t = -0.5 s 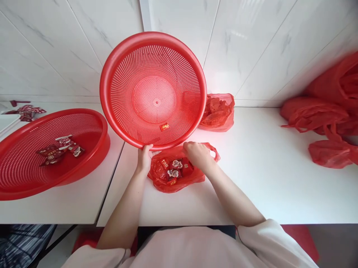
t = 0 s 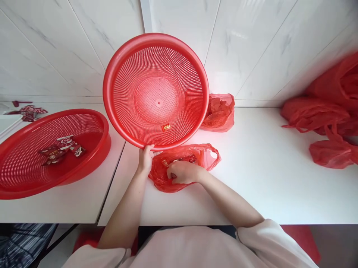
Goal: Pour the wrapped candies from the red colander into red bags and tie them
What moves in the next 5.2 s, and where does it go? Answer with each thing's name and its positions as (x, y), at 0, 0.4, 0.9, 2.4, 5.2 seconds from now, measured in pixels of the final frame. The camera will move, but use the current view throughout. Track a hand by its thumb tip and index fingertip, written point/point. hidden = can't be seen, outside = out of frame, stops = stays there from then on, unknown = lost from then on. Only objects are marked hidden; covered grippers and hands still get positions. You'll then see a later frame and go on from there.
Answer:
red plastic colander: (156, 92) (158, 93) (189, 101) (163, 95) (39, 155)
small red and gold candy: (166, 127) (166, 127) (184, 134) hidden hidden
left hand: (154, 145)/(153, 137) (155, 145)/(154, 138) (169, 151)/(170, 144) (157, 142)/(165, 141) unknown
right hand: (175, 181)/(174, 182) (183, 155)/(180, 157) (179, 147)/(179, 136) (196, 137)/(196, 128) (157, 167)/(150, 155)

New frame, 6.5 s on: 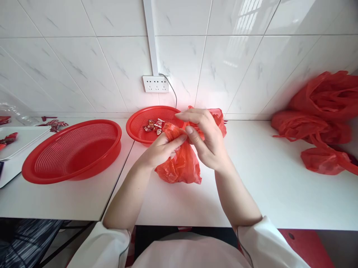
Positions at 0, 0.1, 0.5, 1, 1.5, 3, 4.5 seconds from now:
red plastic bag: (178, 159) (180, 161) (180, 161) (173, 158) (177, 162) (188, 167) (319, 158)
red bag stuffed with spare bags: (214, 121) (214, 121) (214, 121) (214, 121) (214, 121) (214, 121) (204, 120)
left hand: (187, 136)/(185, 143) (182, 131)/(180, 142) (180, 130)/(187, 136) (180, 145)/(180, 153) (173, 138)/(176, 138) (156, 152)/(150, 155) (169, 156)/(167, 160)
right hand: (188, 132)/(175, 123) (190, 132)/(180, 124) (193, 139)/(190, 126) (192, 138)/(186, 132) (181, 139)/(176, 132) (196, 141)/(198, 141) (210, 128)/(206, 123)

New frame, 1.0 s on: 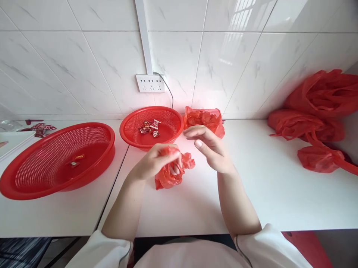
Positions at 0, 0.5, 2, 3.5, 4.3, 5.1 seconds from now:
red plastic bag: (172, 170) (177, 173) (189, 177) (323, 162) stops
red bag stuffed with spare bags: (204, 121) (204, 121) (204, 121) (203, 123) (201, 127) (205, 129)
left hand: (180, 154)/(179, 163) (171, 145)/(175, 145) (153, 160)/(147, 164) (167, 161)/(165, 165) (171, 160)/(171, 160) (194, 120)/(197, 123)
right hand: (193, 147)/(186, 140) (180, 146)/(174, 138) (197, 147)/(198, 147) (209, 130)/(205, 124) (242, 119)/(232, 129) (212, 153)/(202, 145)

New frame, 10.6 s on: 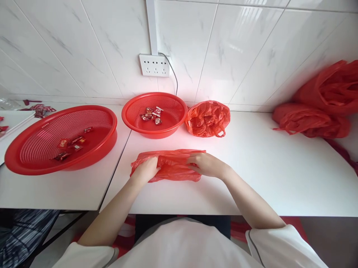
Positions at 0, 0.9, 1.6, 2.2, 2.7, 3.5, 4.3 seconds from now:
red plastic colander: (154, 115) (154, 115) (154, 115) (154, 115) (151, 108) (174, 96) (156, 94)
red plastic bag: (171, 165) (180, 161) (177, 165) (180, 160) stops
left hand: (158, 167)/(158, 165) (169, 171)/(176, 156) (171, 180)/(176, 157) (151, 130)/(162, 139) (156, 138)/(157, 136) (171, 147)/(173, 143) (164, 142)/(166, 135)
right hand: (191, 165)/(190, 169) (185, 167)/(175, 165) (183, 169)/(176, 157) (187, 162)/(181, 156) (187, 147)/(180, 147) (178, 141)/(175, 133) (180, 147)/(177, 151)

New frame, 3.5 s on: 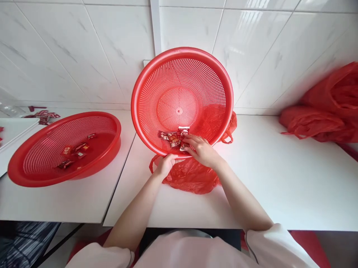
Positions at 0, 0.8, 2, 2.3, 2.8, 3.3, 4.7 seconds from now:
red plastic colander: (182, 103) (163, 101) (168, 103) (173, 102) (180, 103) (167, 103) (178, 104)
dark red snack packet: (175, 140) (175, 140) (175, 140) (175, 140) (184, 150) (191, 144) (185, 173)
red and white candy packet: (183, 132) (183, 132) (183, 132) (183, 132) (183, 132) (183, 132) (194, 139)
left hand: (178, 155)/(181, 151) (171, 150)/(173, 142) (172, 149)/(176, 142) (176, 152)/(178, 148) (174, 153)/(176, 152) (170, 148)/(175, 144) (173, 151)/(177, 146)
right hand: (186, 149)/(182, 140) (190, 156)/(185, 160) (189, 149)/(182, 149) (187, 147)/(180, 144) (181, 158)/(176, 147) (191, 145)/(188, 146) (195, 143)/(192, 140)

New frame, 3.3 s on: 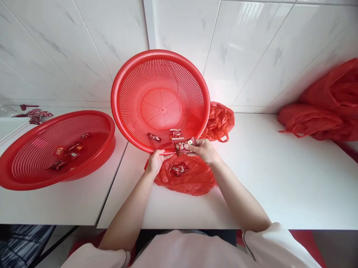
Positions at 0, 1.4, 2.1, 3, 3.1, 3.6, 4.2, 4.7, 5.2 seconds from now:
red plastic colander: (161, 102) (172, 103) (171, 102) (189, 109) (182, 107) (167, 100) (199, 104) (173, 101) (158, 100)
dark red snack packet: (185, 147) (178, 176) stops
red and white candy packet: (176, 135) (190, 140) (193, 151) (190, 167) stops
small red and gold candy: hidden (177, 139) (177, 139) (184, 146) (183, 148) (186, 153) hidden hidden hidden
oblong red and white candy: (154, 137) (154, 137) (154, 137) (154, 137) (154, 137) (154, 137) (170, 139) (178, 147) (179, 158)
left hand: (165, 149)/(169, 145) (168, 152)/(172, 147) (168, 152)/(172, 150) (174, 156)/(176, 157) (173, 155)/(176, 155) (166, 151)/(172, 149) (178, 160)/(180, 155) (169, 152)/(172, 153) (162, 148)/(166, 145)
right hand: (186, 146)/(183, 147) (190, 144)/(188, 140) (191, 154)/(187, 151) (181, 160)/(179, 143) (184, 160)/(179, 147) (190, 147)/(185, 147) (177, 158)/(171, 140) (186, 150)/(181, 150) (190, 159)/(183, 159)

